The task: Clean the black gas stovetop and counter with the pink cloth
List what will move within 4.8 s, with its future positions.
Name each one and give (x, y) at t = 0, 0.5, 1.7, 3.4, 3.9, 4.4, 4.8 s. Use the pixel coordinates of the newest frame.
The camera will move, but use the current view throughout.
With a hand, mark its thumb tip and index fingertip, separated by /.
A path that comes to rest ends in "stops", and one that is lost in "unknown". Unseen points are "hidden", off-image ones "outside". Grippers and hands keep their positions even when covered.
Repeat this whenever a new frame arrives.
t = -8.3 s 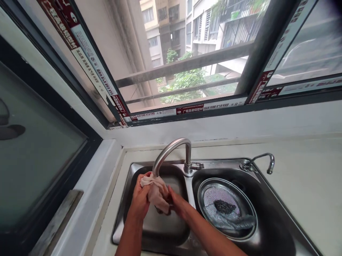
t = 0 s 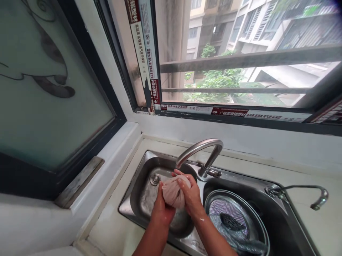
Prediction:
pink cloth: (175, 191) (200, 214) (185, 205) (178, 192) (201, 237) outside (214, 247)
left hand: (164, 179)/(171, 180) (206, 221)/(205, 211) (211, 242)/(206, 245) (198, 217)/(182, 196) (211, 250)/outside outside outside
right hand: (178, 179)/(179, 176) (175, 197)/(172, 191) (172, 194)/(170, 193) (176, 188)/(173, 184) (223, 199)/(200, 190) outside (193, 232)/(182, 222)

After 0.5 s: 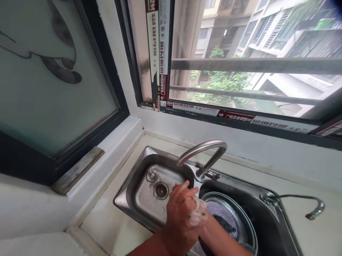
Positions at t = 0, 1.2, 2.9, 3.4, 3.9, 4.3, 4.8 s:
pink cloth: (197, 213) (182, 203) (175, 190) (197, 235) outside (209, 246) (171, 201)
left hand: (203, 220)/(204, 211) (206, 241)/(200, 243) (193, 216)/(179, 195) (206, 249)/outside outside outside (189, 210)/(185, 209)
right hand: (173, 194)/(170, 189) (170, 191)/(168, 191) (174, 186)/(171, 182) (222, 200)/(199, 190) outside (191, 230)/(179, 219) (167, 198)/(163, 199)

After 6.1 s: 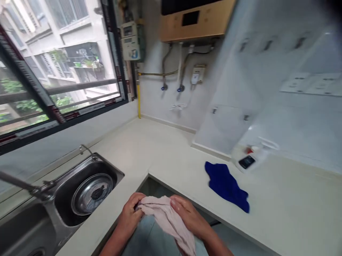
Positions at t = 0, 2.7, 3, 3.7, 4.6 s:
pink cloth: (168, 218) outside outside outside hidden
left hand: (143, 211)/(149, 202) outside outside outside unknown
right hand: (171, 201)/(169, 211) outside outside outside outside

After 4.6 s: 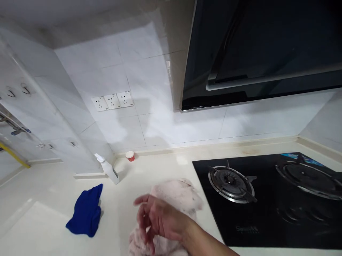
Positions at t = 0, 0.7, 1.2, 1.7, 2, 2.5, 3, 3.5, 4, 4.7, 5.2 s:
pink cloth: hidden hidden (182, 227) (218, 197) (199, 204) (192, 183) (197, 166) (211, 212) (202, 199) (164, 181) hidden
right hand: (157, 191)/(138, 197) (207, 200)/(187, 195) (191, 207)/(188, 206) (192, 206)/(191, 196) (207, 229)/(203, 224) (239, 226)/(234, 213) (238, 226)/(234, 213) (243, 227)/(240, 215) (191, 205)/(192, 193) (163, 194)/(163, 187) unknown

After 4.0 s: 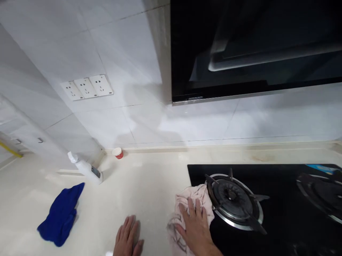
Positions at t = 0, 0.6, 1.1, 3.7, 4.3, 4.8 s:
pink cloth: (190, 215) (149, 187) hidden (86, 253) outside outside
left hand: (139, 239)/(140, 222) (136, 245)/(129, 223) (141, 247)/(137, 224) outside/(81, 238) outside outside
right hand: (176, 222)/(180, 205) (146, 202)/(148, 193) unknown

